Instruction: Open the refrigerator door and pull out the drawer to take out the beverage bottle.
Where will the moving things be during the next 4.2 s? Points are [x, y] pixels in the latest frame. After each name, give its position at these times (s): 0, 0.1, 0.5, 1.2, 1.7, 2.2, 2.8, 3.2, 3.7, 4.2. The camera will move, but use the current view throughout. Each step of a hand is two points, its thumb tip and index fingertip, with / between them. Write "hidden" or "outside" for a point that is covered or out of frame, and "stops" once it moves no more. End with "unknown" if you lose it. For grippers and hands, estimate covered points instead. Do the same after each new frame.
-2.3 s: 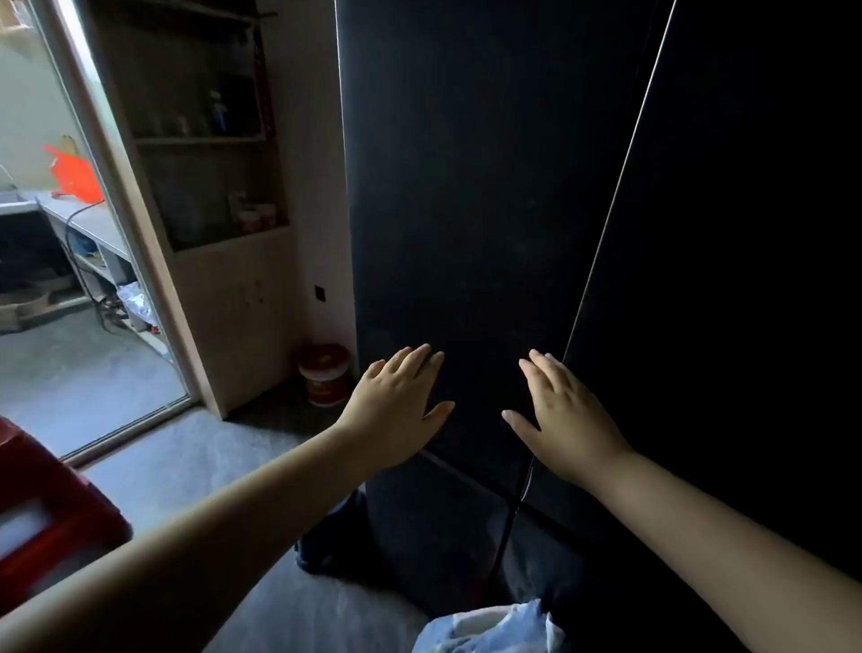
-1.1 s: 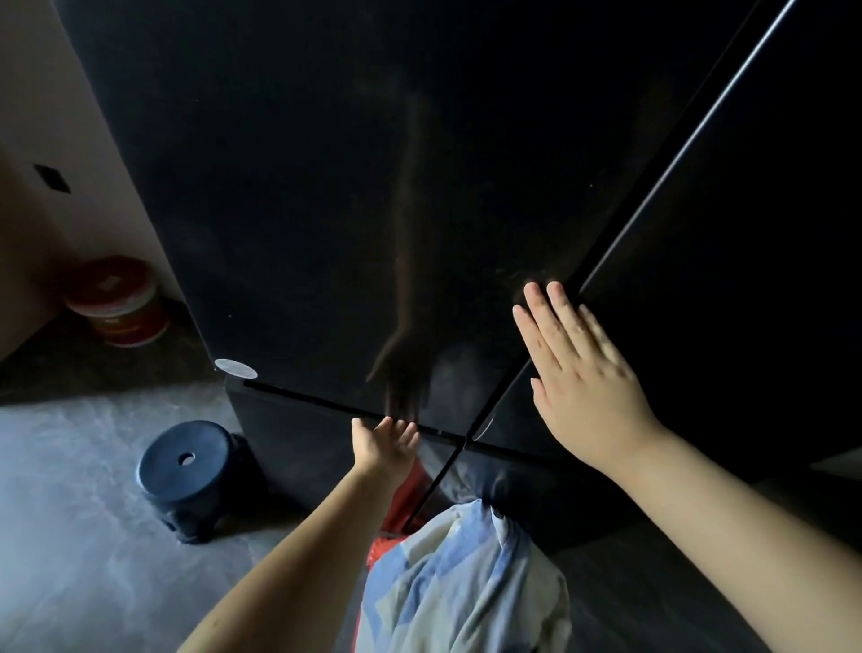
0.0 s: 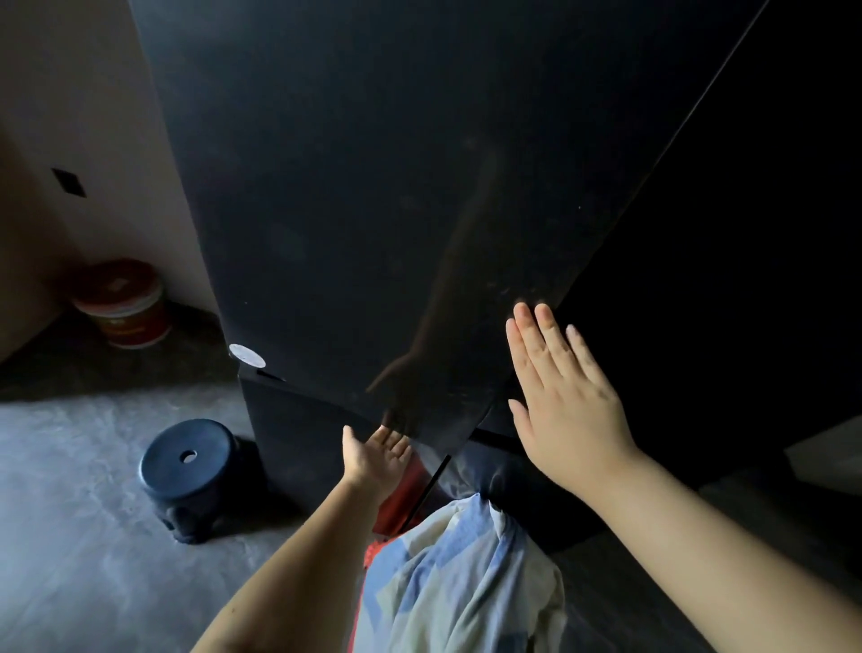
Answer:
black refrigerator door: [404, 195] [406, 200] [399, 175] [471, 105] [479, 178] [279, 198] [2, 178] outside outside [34, 181]
left hand: [358, 419]/[401, 421] [360, 413]/[402, 423] [361, 405]/[400, 423] [534, 334]/[593, 297] [432, 399]/[494, 346] outside/[258, 521] outside outside outside [8, 497]/outside
right hand: [515, 392]/[523, 317] [519, 391]/[522, 316] [497, 375]/[546, 309] [510, 417]/[546, 329] [511, 460]/[549, 365] [358, 619]/[387, 501] [180, 627]/[158, 526] [61, 603]/[7, 517] outside [124, 429]/[166, 358]

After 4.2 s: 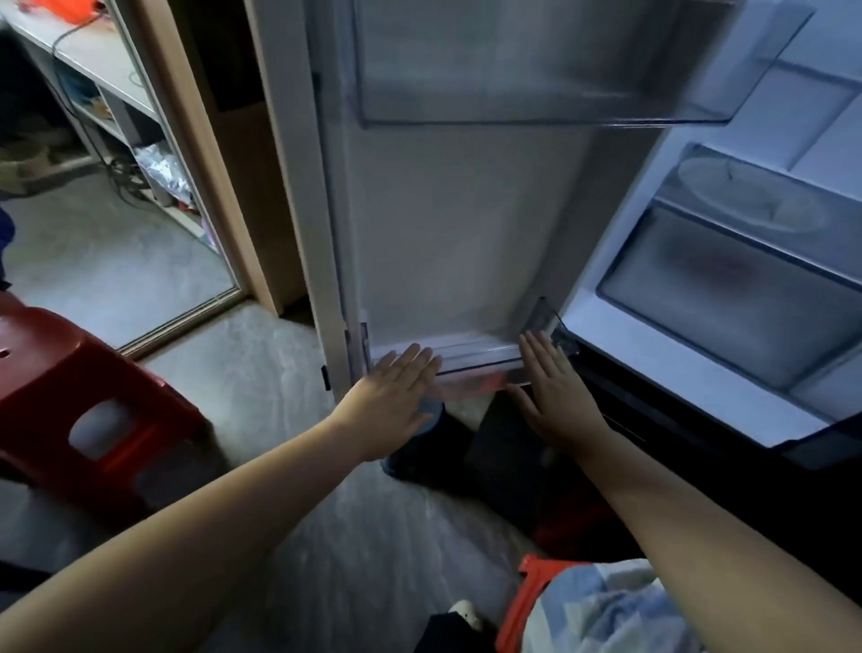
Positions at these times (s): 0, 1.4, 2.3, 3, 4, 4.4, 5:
black refrigerator door: [465, 189] [502, 207] stops
clear plastic fridge drawer: [721, 289] [709, 311] [720, 308] [725, 321] [719, 328] [727, 329] [727, 329]
left hand: [435, 402]/[438, 347] [656, 228]/[678, 254] [649, 236]/[668, 270] [646, 259]/[669, 290] [639, 278]/[654, 309] [735, 260]/[748, 264] [780, 304]/[777, 299]
right hand: [505, 383]/[522, 337] [850, 301]/[786, 305] [844, 333]/[778, 321] outside/[789, 348] outside/[781, 374] outside/[839, 335] [813, 343]/[792, 359]

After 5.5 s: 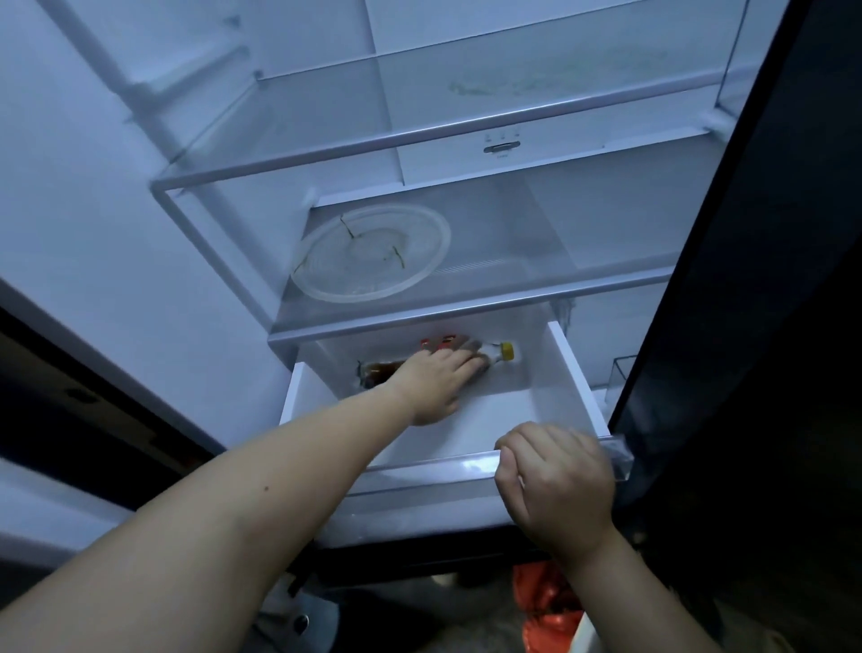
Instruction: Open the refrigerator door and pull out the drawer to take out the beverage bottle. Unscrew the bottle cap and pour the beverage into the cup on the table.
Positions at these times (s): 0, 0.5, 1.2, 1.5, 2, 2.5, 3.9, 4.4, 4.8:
cola bottle with red label: [434, 362] [433, 368] [445, 417] [451, 409] [431, 359] [358, 455] hidden hidden hidden
yellow bottle cap: [506, 351] [507, 354] [513, 399] [526, 391] [500, 275] [398, 277] hidden hidden hidden
left hand: [462, 392]/[482, 348] [435, 380]/[457, 331] [452, 446]/[458, 380] [463, 441]/[464, 370] [463, 400]/[420, 301] [428, 504]/[301, 380] unknown
right hand: [510, 434]/[511, 452] [509, 437]/[508, 454] [510, 435]/[512, 452] [511, 435]/[516, 454] [510, 438]/[515, 460] [505, 451]/[522, 486] unknown

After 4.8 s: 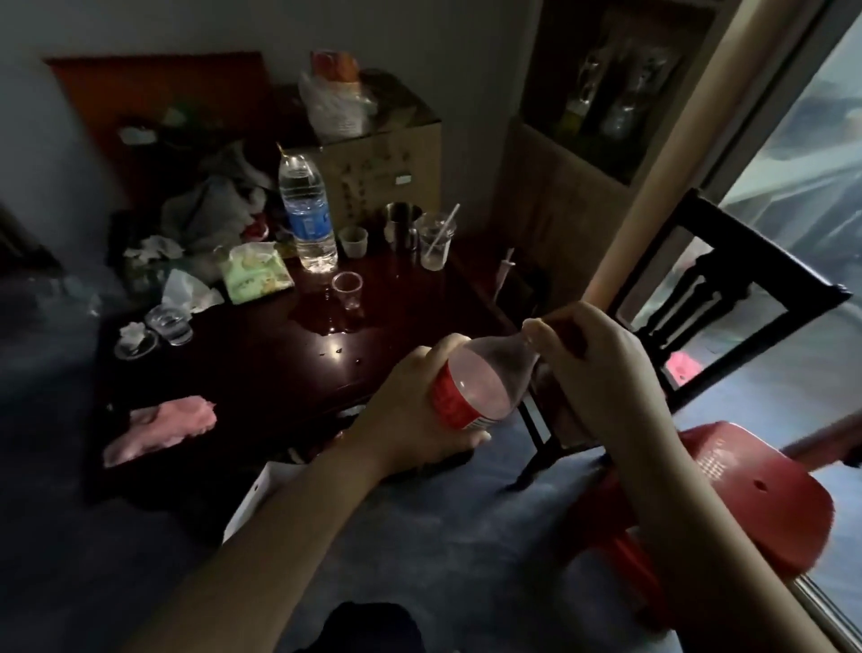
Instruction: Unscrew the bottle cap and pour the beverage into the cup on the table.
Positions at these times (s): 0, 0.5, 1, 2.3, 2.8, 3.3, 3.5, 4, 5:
cola bottle with red label: [466, 388] [376, 312] [333, 251] [303, 245] [302, 251] [297, 255] [297, 255] stops
yellow bottle cap: [536, 331] [421, 258] [368, 202] [336, 199] [338, 208] [328, 203] [330, 204] [333, 208] [334, 211]
left hand: [487, 437]/[471, 334] [399, 345]/[379, 273] [350, 273]/[340, 221] [320, 269]/[297, 214] [318, 274]/[299, 220] [315, 275]/[298, 225] [314, 275]/[298, 225] [315, 279]/[301, 227] [317, 284]/[305, 229]
right hand: [526, 322]/[536, 329] [409, 251]/[419, 255] [358, 195]/[367, 201] [323, 192]/[336, 198] [325, 202]/[344, 209] [325, 211]/[318, 195] [323, 201]/[333, 206] stops

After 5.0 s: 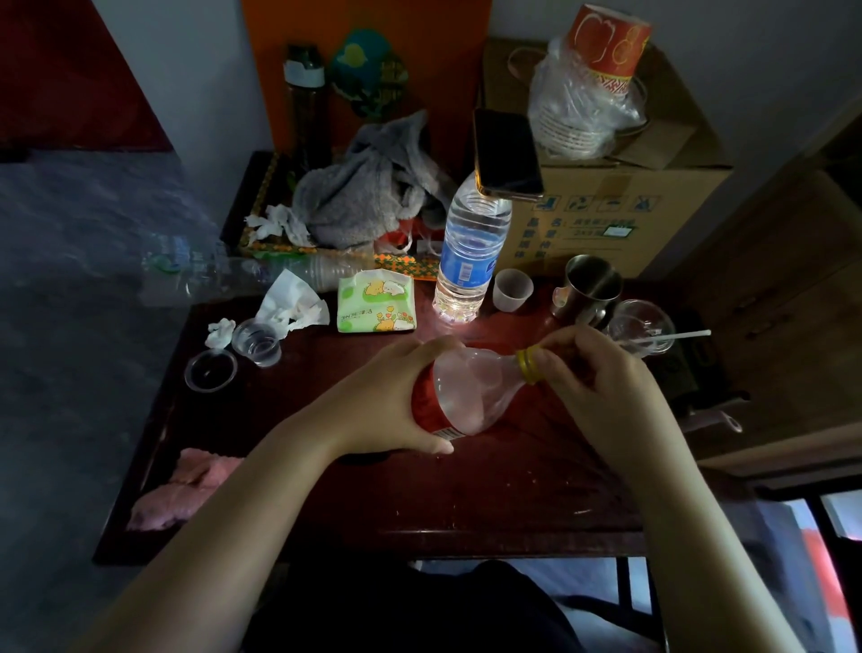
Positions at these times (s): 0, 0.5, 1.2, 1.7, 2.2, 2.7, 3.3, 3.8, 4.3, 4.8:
cola bottle with red label: [442, 396] [440, 393] [447, 377] [435, 374] [427, 370] [427, 366] [425, 362] [424, 361] [422, 361] [403, 377]
yellow bottle cap: [531, 365] [529, 364] [613, 354] [614, 365] [608, 363] [611, 363] [613, 366] [613, 368] [612, 370] [599, 368]
left hand: [451, 453]/[463, 341] [449, 450]/[461, 340] [458, 429]/[457, 328] [452, 420]/[445, 323] [445, 410]/[436, 315] [443, 408]/[437, 313] [440, 404]/[440, 312] [438, 401]/[438, 312] [438, 401]/[437, 311] [423, 421]/[412, 329]
right hand: [531, 353]/[534, 349] [529, 350]/[528, 339] [604, 365]/[602, 340] [608, 369]/[603, 351] [601, 370]/[598, 349] [605, 370]/[601, 348] [609, 371]/[605, 351] [609, 373]/[604, 352] [607, 376]/[602, 357] [595, 373]/[589, 353]

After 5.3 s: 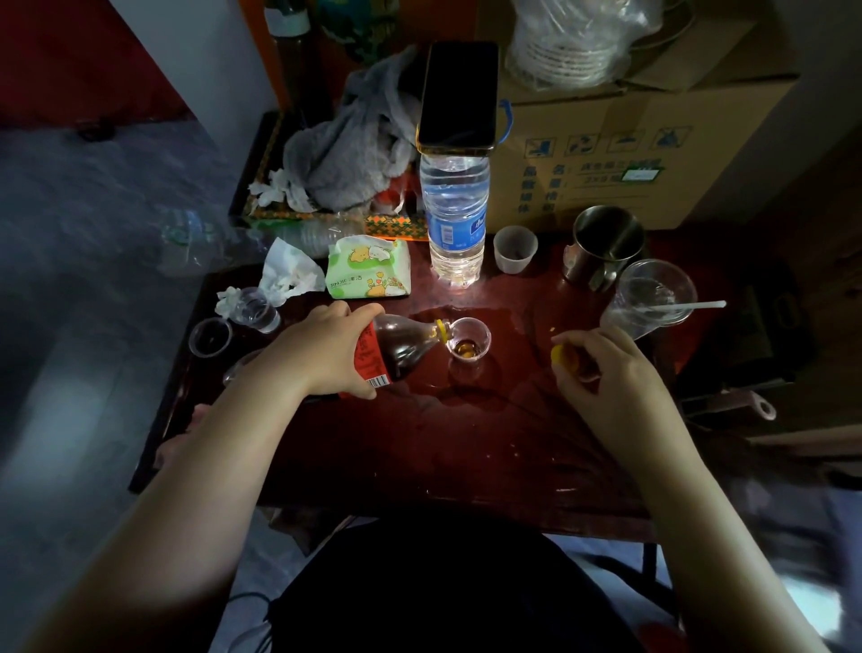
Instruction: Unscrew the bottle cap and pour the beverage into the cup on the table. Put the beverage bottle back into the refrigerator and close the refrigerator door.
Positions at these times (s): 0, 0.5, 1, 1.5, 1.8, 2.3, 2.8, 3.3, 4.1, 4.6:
cola bottle with red label: [365, 353] [361, 358] [388, 351] [393, 367] [326, 399] outside hidden hidden hidden hidden
yellow bottle cap: [562, 357] [557, 356] [515, 313] [445, 301] [362, 327] outside hidden hidden hidden hidden
left hand: [379, 395]/[382, 301] [375, 401]/[377, 307] [410, 397]/[396, 303] [428, 410]/[388, 320] [370, 439]/[311, 343] outside unknown
right hand: [552, 362]/[552, 340] [547, 363]/[546, 342] [508, 325]/[507, 295] [447, 308]/[435, 285] [374, 339]/[342, 309] outside unknown

